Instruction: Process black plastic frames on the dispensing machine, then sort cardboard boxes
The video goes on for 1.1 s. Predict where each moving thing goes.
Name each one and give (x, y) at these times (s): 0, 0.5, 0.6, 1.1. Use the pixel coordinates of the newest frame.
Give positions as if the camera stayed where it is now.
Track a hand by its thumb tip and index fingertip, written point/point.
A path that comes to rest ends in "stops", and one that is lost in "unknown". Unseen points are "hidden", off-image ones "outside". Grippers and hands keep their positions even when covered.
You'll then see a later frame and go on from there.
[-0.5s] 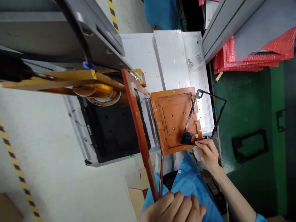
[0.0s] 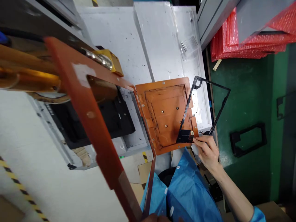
orange hinged fixture lid: hidden (124, 130) (127, 131) (157, 128)
black plastic frame: (203, 111) (171, 116) stops
right hand: (198, 142)/(193, 141) (189, 145)/(180, 143) (188, 145)/(177, 142) (184, 159)/(179, 149)

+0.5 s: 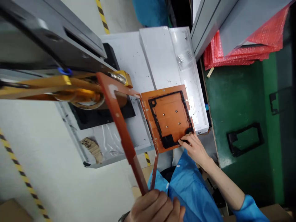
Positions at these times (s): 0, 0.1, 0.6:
orange hinged fixture lid: (132, 129) (134, 130) (158, 126)
left hand: (177, 200)/(179, 204) (177, 200)/(180, 204) (195, 171)/(200, 168)
right hand: (187, 143)/(178, 142) (186, 143)/(176, 141) (183, 157)/(178, 147)

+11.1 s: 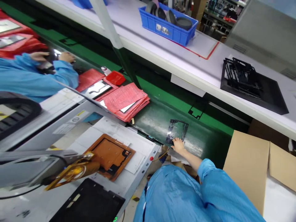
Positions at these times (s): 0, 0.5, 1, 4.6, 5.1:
black hinged fixture lid: hidden hidden outside (80, 218) (80, 218)
black plastic frame: (177, 132) (164, 136) (88, 211) hidden hidden
right hand: (173, 145)/(174, 142) (162, 153)/(161, 151) (114, 212)/(113, 212) unknown

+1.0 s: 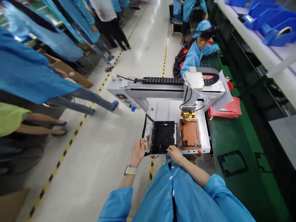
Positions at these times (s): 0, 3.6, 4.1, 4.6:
black hinged fixture lid: (148, 135) (167, 138) stops
left hand: (144, 140)/(146, 143) (173, 159)/(171, 163) stops

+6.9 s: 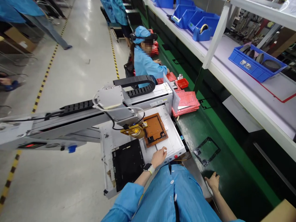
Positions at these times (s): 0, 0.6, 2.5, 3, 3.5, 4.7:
orange hinged fixture lid: (154, 129) (159, 146) hidden hidden hidden (167, 148)
black plastic frame: (154, 129) (154, 129) (159, 140) (169, 134) (196, 130) (236, 144)
left hand: (165, 152)/(166, 150) (173, 143)/(171, 141) unknown
right hand: (206, 177)/(214, 172) (193, 173)/(191, 169) (182, 171)/(174, 164) (181, 162)/(176, 159) (189, 155)/(190, 151) (230, 150)/(230, 148)

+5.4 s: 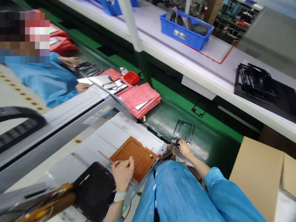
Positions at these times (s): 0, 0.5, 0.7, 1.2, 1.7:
orange hinged fixture lid: (113, 164) (111, 165) (111, 165) (113, 164) (130, 158)
black plastic frame: (182, 134) (131, 154) (132, 153) (131, 154) (132, 157)
left hand: (133, 158)/(132, 167) (143, 164)/(143, 172) (141, 164)/(142, 171) (145, 161)/(145, 167) (155, 159)/(153, 158)
right hand: (179, 147)/(178, 145) (149, 165)/(149, 165) (148, 164)/(149, 164) (147, 164)/(146, 164) (165, 161)/(161, 161)

